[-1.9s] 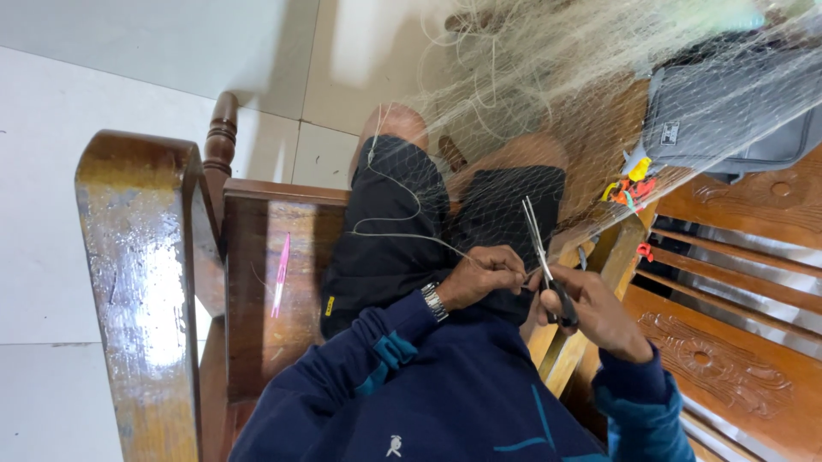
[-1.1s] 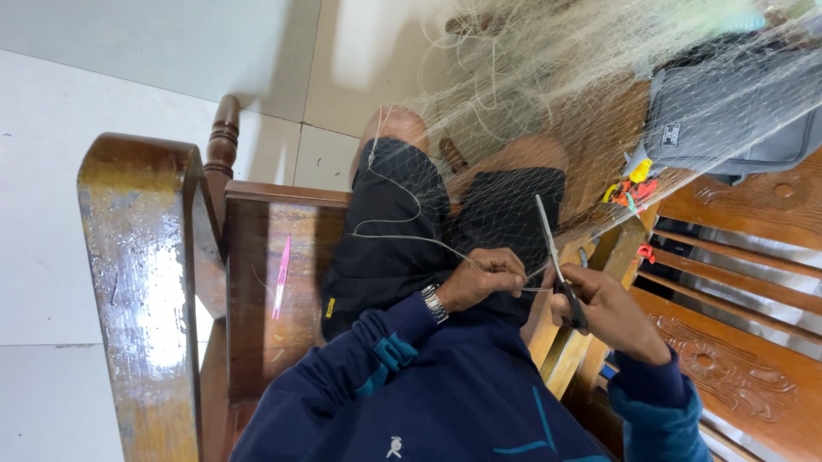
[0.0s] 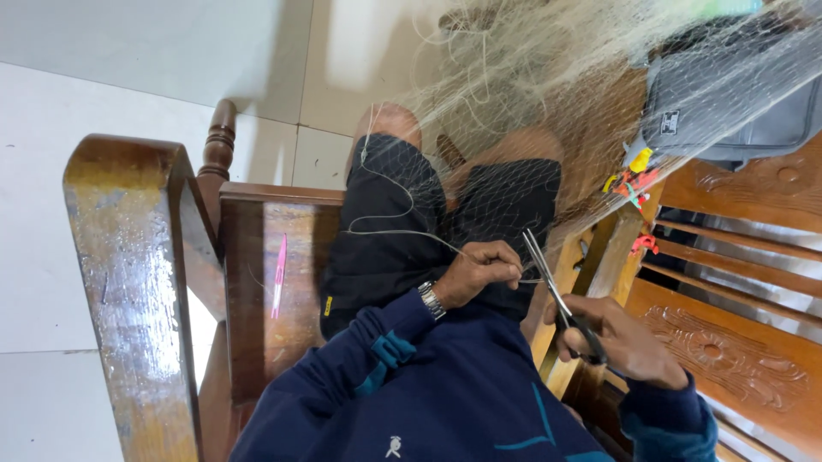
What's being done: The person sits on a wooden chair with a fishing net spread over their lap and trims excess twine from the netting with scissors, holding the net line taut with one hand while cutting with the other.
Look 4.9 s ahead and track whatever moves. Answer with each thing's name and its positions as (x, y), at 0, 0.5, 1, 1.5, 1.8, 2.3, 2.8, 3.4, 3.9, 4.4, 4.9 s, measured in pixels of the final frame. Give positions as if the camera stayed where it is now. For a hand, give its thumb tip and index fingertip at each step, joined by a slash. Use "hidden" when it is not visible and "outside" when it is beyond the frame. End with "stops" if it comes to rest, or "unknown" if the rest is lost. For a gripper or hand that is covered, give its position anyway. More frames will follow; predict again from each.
black-handled scissors: (561, 304) (549, 277) (548, 272) (554, 274) (552, 273) (548, 269) (548, 273) (579, 300) (562, 303) (579, 311) (561, 315)
left hand: (514, 272)/(515, 273) (516, 274)/(517, 275) (516, 274)/(517, 276) (515, 273)/(518, 274) (516, 273)/(518, 275) (517, 275)/(518, 275) (517, 276)/(519, 276) (512, 270)/(515, 272) (514, 271)/(517, 271) (510, 266)/(515, 268) (511, 261)/(519, 257)
right hand: (569, 332)/(546, 328) (551, 295)/(536, 298) (550, 291)/(533, 291) (560, 297)/(538, 291) (565, 295)/(534, 284) (552, 290)/(530, 276) (548, 295)/(535, 291) (601, 338)/(556, 321) (574, 334)/(546, 326) (598, 346)/(559, 333) (592, 361)/(531, 330)

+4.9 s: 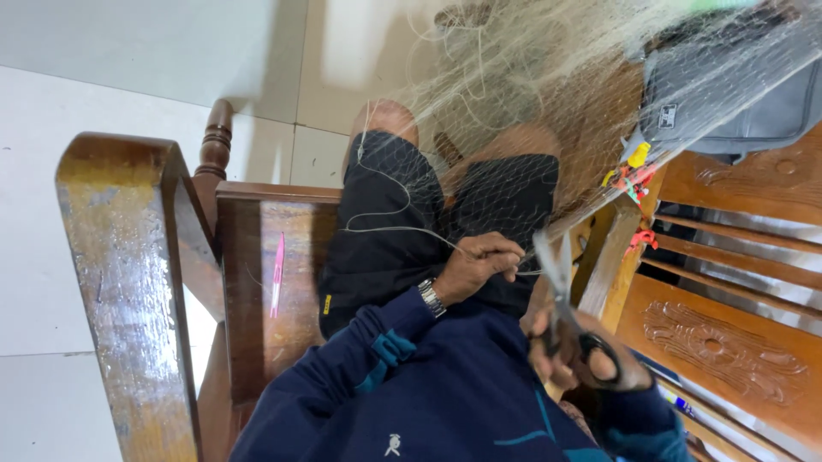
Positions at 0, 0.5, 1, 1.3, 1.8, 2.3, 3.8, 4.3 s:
black-handled scissors: (564, 312) (546, 303) (542, 290) (540, 281) (553, 277) (553, 274) (585, 295) (578, 299)
right hand: (596, 358)/(534, 327) (566, 334)/(520, 321) (559, 308)/(519, 308) (555, 300)/(521, 295) (548, 303)/(538, 289) (548, 305)/(543, 294) (583, 339)/(561, 318) (575, 335)/(561, 320)

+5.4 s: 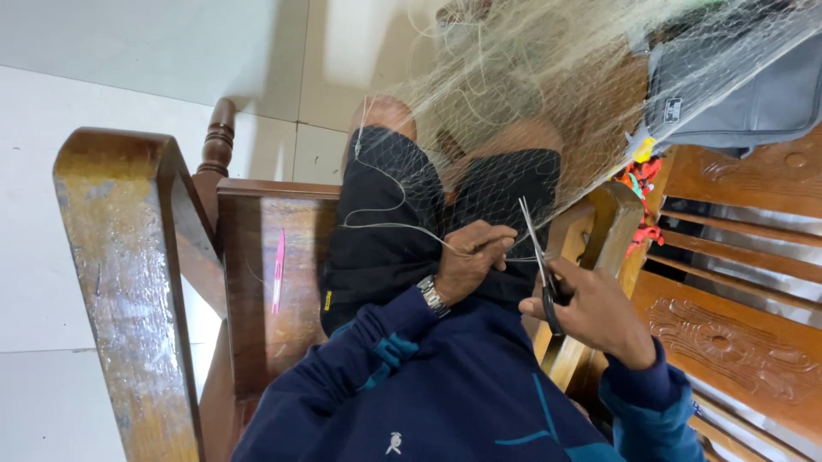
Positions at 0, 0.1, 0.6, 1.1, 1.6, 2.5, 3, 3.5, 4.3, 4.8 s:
black-handled scissors: (542, 272) (541, 268) (542, 264) (543, 265) (544, 265) (572, 281) (576, 292) (628, 269) (630, 234) (648, 237)
translucent fishing net with white line: (574, 94) (572, 94) (569, 93) (569, 93) (570, 93) (574, 96) (574, 96) (575, 97) (576, 98) (591, 102)
left hand: (510, 242)/(515, 232) (508, 241)/(514, 231) (508, 242)/(512, 232) (508, 242)/(513, 235) (508, 244)/(513, 235) (501, 240)/(506, 234) (502, 239)/(507, 235) (490, 234)/(495, 236) (493, 242)/(499, 247) (492, 236)/(498, 240)
right hand: (524, 311)/(540, 284) (525, 306)/(539, 282) (525, 302)/(537, 282) (525, 303)/(536, 282) (527, 301)/(541, 284) (557, 319)/(563, 304) (565, 331)/(565, 312) (603, 319)/(588, 278) (565, 237)/(602, 223) (574, 239)/(611, 235)

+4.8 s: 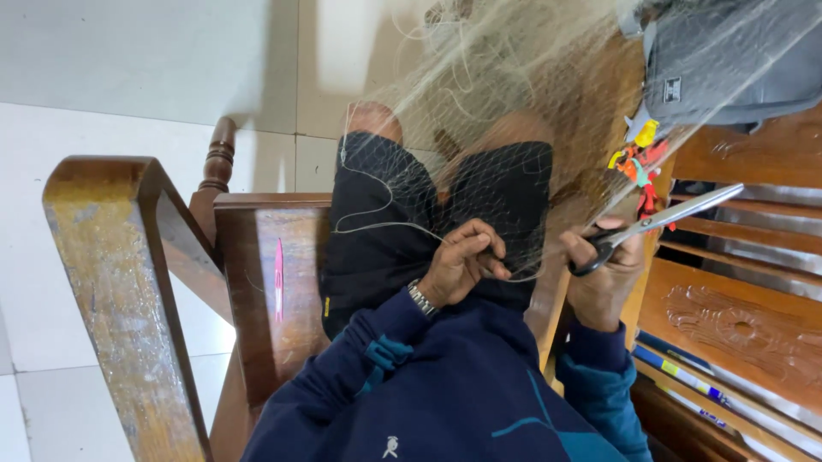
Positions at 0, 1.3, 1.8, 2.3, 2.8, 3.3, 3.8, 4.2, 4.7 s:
translucent fishing net with white line: (572, 94) (573, 90) (552, 82) (540, 81) (536, 83) (554, 85) (561, 87) stops
left hand: (484, 235)/(491, 239) (495, 238)/(501, 237) (502, 243)/(508, 240) (507, 248)/(512, 246) (509, 251)/(513, 247) (501, 241)/(508, 242) (493, 235)/(500, 237) stops

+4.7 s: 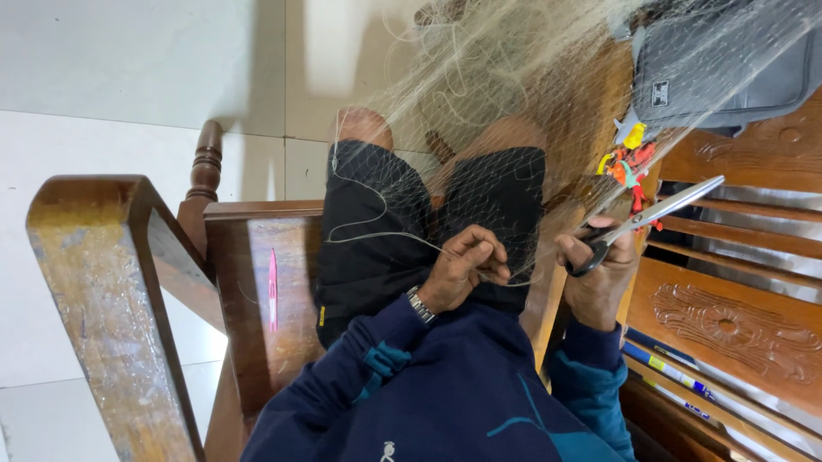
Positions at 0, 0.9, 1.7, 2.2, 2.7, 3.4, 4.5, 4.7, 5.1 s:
black-handled scissors: (633, 223) (642, 226) (647, 227) (641, 227) (640, 226) (636, 219) (572, 290) stops
left hand: (486, 243)/(494, 245) (476, 236)/(483, 234) (474, 233)/(480, 232) (481, 236)/(488, 237) (481, 236)/(489, 236) (472, 235)/(478, 234) (466, 237)/(472, 233) (465, 231)/(472, 229) (466, 230)/(472, 229)
right hand: (561, 238)/(594, 227) (568, 240)/(604, 230) (573, 241)/(607, 230) (572, 241)/(605, 229) (570, 240)/(604, 227) (565, 237)/(598, 223) (577, 337)/(551, 307) (568, 331)/(548, 297) (568, 330)/(550, 302)

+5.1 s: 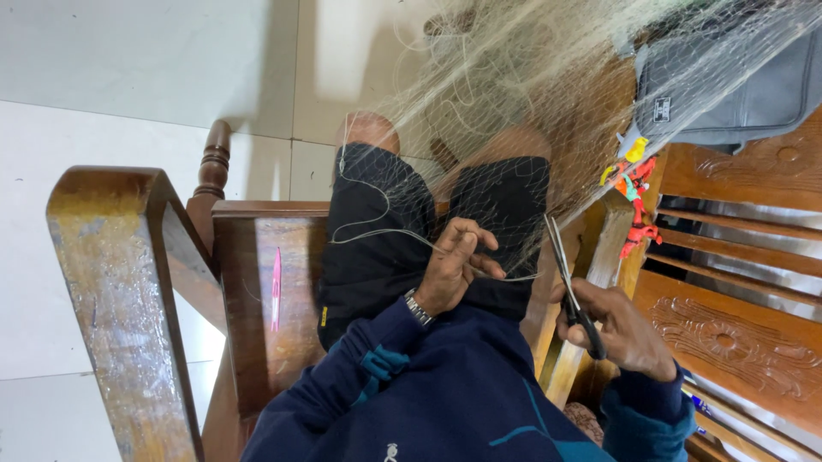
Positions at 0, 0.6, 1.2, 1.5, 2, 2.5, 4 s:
black-handled scissors: (570, 291) (555, 300) (548, 274) (551, 268) (573, 308) (550, 285) (619, 276)
right hand: (569, 334)/(552, 307) (556, 335)/(544, 319) (541, 308)/(540, 290) (544, 307)/(542, 287) (587, 348)/(561, 337) (548, 320)/(545, 304) (600, 309)/(587, 284)

